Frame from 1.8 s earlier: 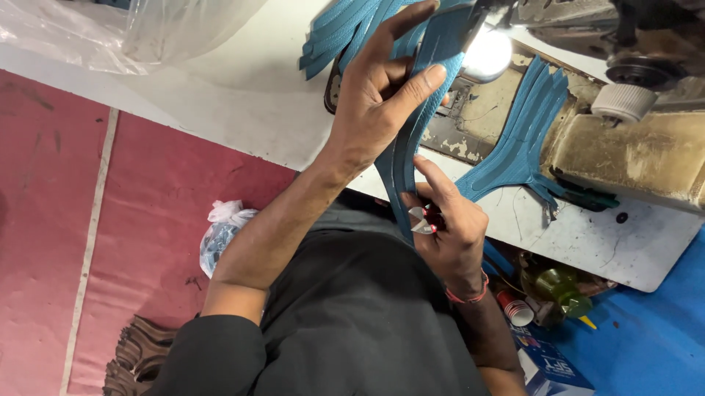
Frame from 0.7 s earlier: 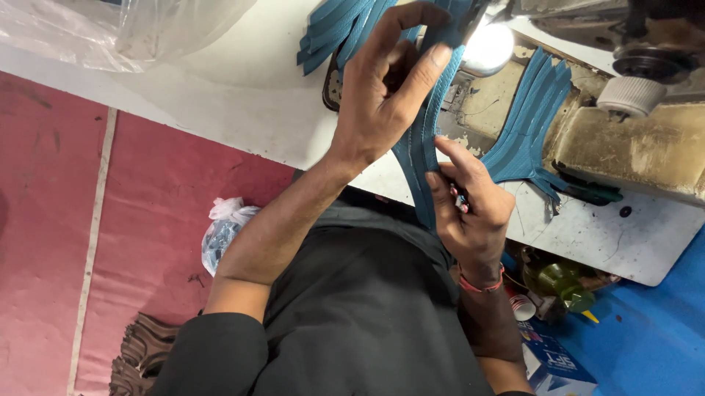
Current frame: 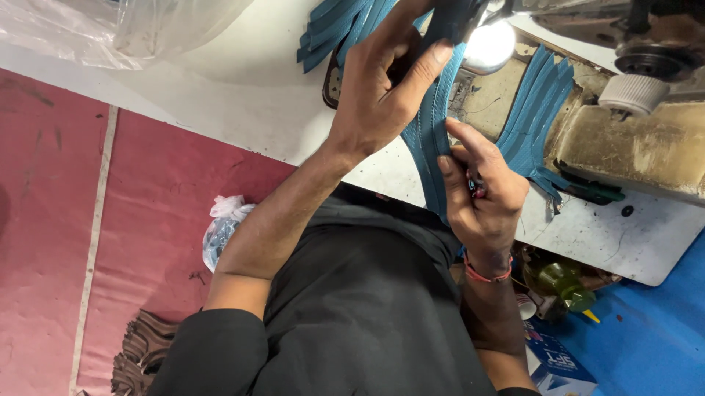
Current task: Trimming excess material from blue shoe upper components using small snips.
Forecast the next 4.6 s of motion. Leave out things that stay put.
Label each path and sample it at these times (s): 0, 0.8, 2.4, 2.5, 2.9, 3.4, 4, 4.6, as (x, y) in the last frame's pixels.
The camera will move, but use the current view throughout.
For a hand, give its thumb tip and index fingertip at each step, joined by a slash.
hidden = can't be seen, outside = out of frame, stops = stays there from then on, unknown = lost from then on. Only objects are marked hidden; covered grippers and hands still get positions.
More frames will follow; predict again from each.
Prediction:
red-handled snips: (476, 185) (493, 164) (475, 138) (476, 153) (475, 163) (499, 144) (445, 184) (444, 164)
blue Y-shaped shoe upper piece: (430, 116) (442, 92) (441, 59) (446, 51) (450, 35) (445, 31) (441, 23) (444, 23)
left hand: (439, 50)/outside (438, 19)/(444, 17) unknown
right hand: (439, 158)/(455, 125) (454, 139)/(469, 106) (442, 112)/(471, 68) (442, 122)/(469, 74) (437, 153)/(438, 133) (462, 123)/(469, 102) (411, 165)/(452, 104) (408, 148)/(453, 87)

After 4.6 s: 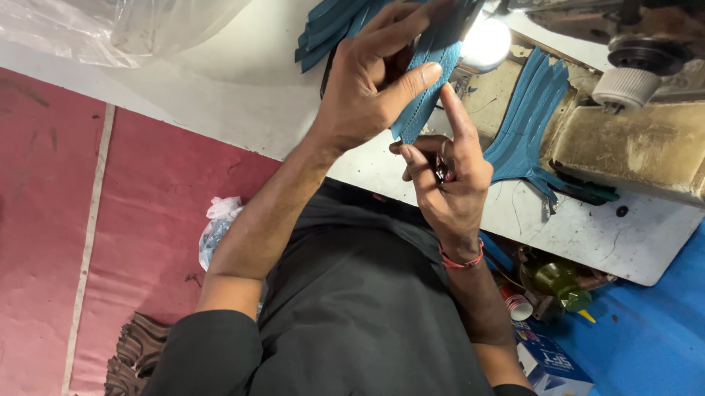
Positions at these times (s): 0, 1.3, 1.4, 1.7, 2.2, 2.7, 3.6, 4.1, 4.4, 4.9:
red-handled snips: (443, 165) (455, 151) (455, 158) (454, 167) (502, 211) (526, 166) (426, 179) (632, 236) (482, 212) (511, 164)
blue Y-shaped shoe upper piece: (443, 24) (442, 23) (443, 24) (446, 24) (455, 30) (461, 32) (459, 25) (463, 29) (465, 32) (460, 9)
left hand: (433, 69)/(435, 20) (433, 68)/(445, 6) (437, 64)/(449, 2) (442, 53)/(430, 28) (446, 23)/(436, 27) (452, 8)/(449, 20) (436, 11)/(449, 1) (440, 13)/(452, 13) (449, 8)/(454, 18) (449, 201)/(459, 160)
right hand: (407, 149)/(451, 89) (426, 137)/(459, 78) (429, 139)/(452, 89) (438, 151)/(427, 142) (463, 187)/(448, 172) (496, 162)/(478, 153) (436, 177)/(416, 146) (638, 221)/(635, 185) (490, 201)/(474, 184) (471, 161)/(456, 154)

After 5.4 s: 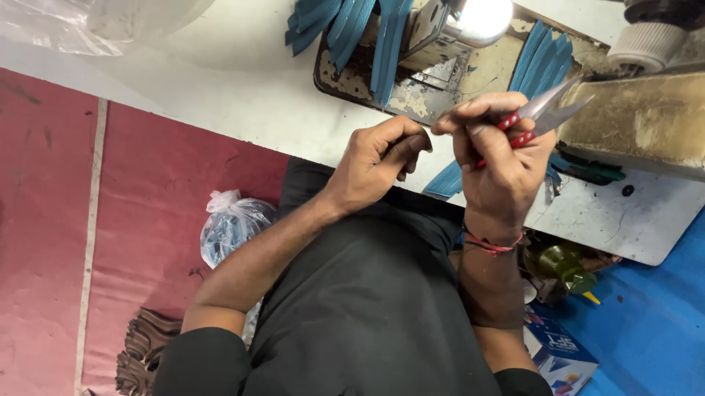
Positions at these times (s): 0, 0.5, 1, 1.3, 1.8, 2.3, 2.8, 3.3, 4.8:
red-handled snips: (527, 123) (531, 74) (516, 68) (509, 66) (591, 88) (584, 181) (591, 189) (543, 172) (577, 167)
blue Y-shaped shoe upper piece: (535, 79) (535, 79) (535, 79) (535, 79) (535, 79) (535, 79) (555, 138) (476, 179) (416, 140)
left hand: (424, 142)/(426, 147) (473, 238)/(448, 195) (479, 216)/(461, 191) (468, 199)/(454, 197) (136, 113)/(124, 98) (463, 185)/(465, 152) (474, 181)/(486, 147) (416, 206)/(418, 171) (442, 52)/outside
right hand: (476, 122)/(472, 110) (498, 65)/(495, 54) unknown

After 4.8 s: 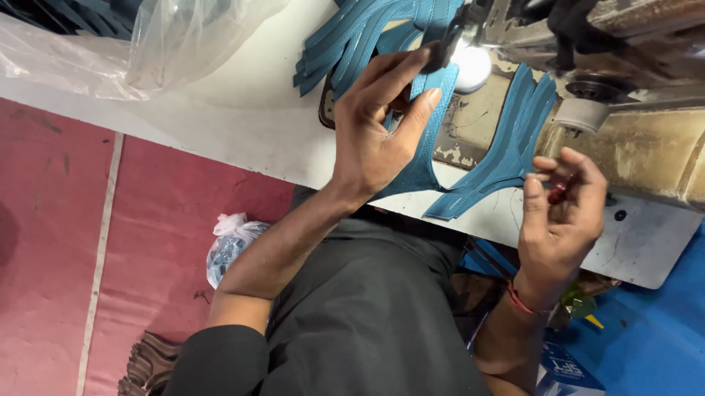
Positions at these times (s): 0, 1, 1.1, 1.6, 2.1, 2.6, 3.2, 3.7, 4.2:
red-handled snips: (560, 191) hidden hidden (535, 159) (474, 209) (467, 202) (480, 172) (498, 141) (529, 107)
blue Y-shaped shoe upper piece: (414, 167) (430, 153) (428, 149) (429, 149) (424, 168) (422, 159) (433, 128) (438, 104) (454, 85)
left hand: (436, 94)/(432, 48) outside/(451, 30) outside/(444, 19) (406, 26)/(400, 16) (437, 103)/(435, 67) (438, 90)/(436, 71) (413, 124)/(417, 84) (403, 113)/(408, 83) (419, 99)/(423, 64)
right hand: (537, 174)/(564, 154) (527, 73)/(527, 62) (535, 74)/(528, 56) (507, 129)/(508, 114) (444, 182)/(457, 150) (440, 177)/(449, 148) (451, 147)/(463, 113) (464, 117)/(479, 84) (491, 87)/(501, 60)

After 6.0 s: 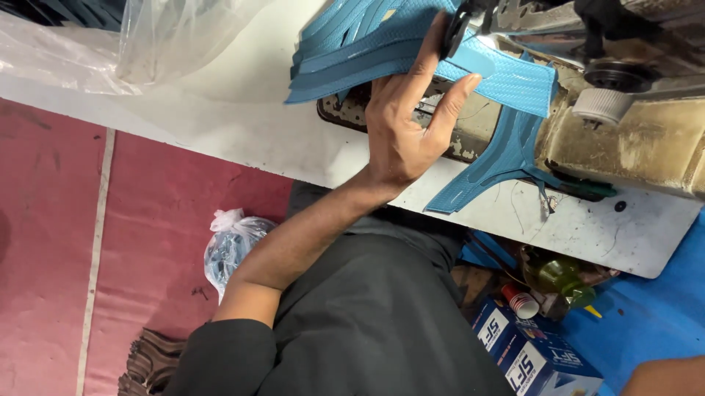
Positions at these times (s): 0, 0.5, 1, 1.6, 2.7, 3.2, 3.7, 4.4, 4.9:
red-handled snips: hidden hidden hidden (455, 195) (417, 190) (431, 159) (466, 131) (509, 129) (471, 162)
blue Y-shaped shoe upper piece: (468, 57) (482, 50) (468, 48) (424, 89) (416, 43) (420, 30) (426, 19) (423, 15) (422, 1)
blue Y-shaped shoe upper piece: (507, 156) (507, 156) (507, 156) (507, 156) (507, 156) (507, 156) (507, 156) (490, 158) (422, 198)
left hand: (473, 80)/(439, 18) (483, 74)/(447, 17) (452, 78)/(430, 34) (420, 115)/(409, 57) (406, 94)/(402, 40) (388, 100)/(396, 64) (411, 52)/(415, 6) (415, 26)/(410, 4) (429, 143)/(426, 106)

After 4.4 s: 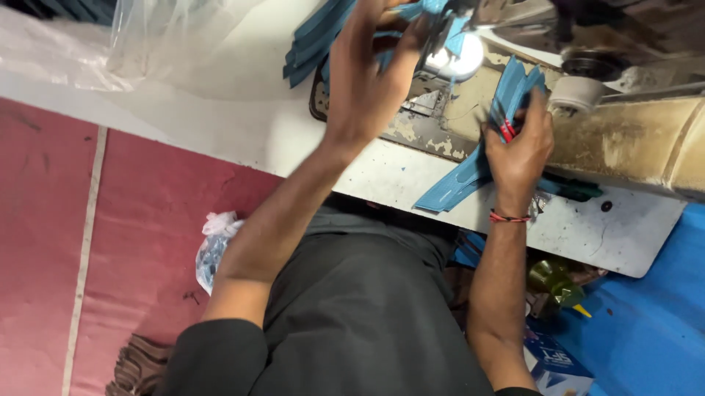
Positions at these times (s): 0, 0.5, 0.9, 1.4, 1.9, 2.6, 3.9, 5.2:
red-handled snips: (506, 128) (473, 157) (454, 126) (457, 116) (457, 113) hidden (445, 186) (492, 95)
blue Y-shaped shoe upper piece: (430, 11) outside outside outside outside hidden hidden hidden
blue Y-shaped shoe upper piece: (487, 156) (424, 192) (404, 186) (405, 178) (402, 163) (410, 147) (402, 143) (432, 74)
left hand: (420, 23)/(416, 1) (434, 136)/(431, 100) (412, 100)/(414, 62) (414, 86)/(413, 50) (418, 72)/(416, 37) outside/(449, 8) (409, 101)/(407, 43) (392, 89)/(398, 45)
right hand: (492, 127)/(527, 104) (449, 148)/(458, 172) (424, 125)/(421, 142) (424, 114)/(423, 130) (429, 110)/(432, 109) (525, 64)/(500, 32) (415, 164)/(427, 131) (461, 76)/(471, 48)

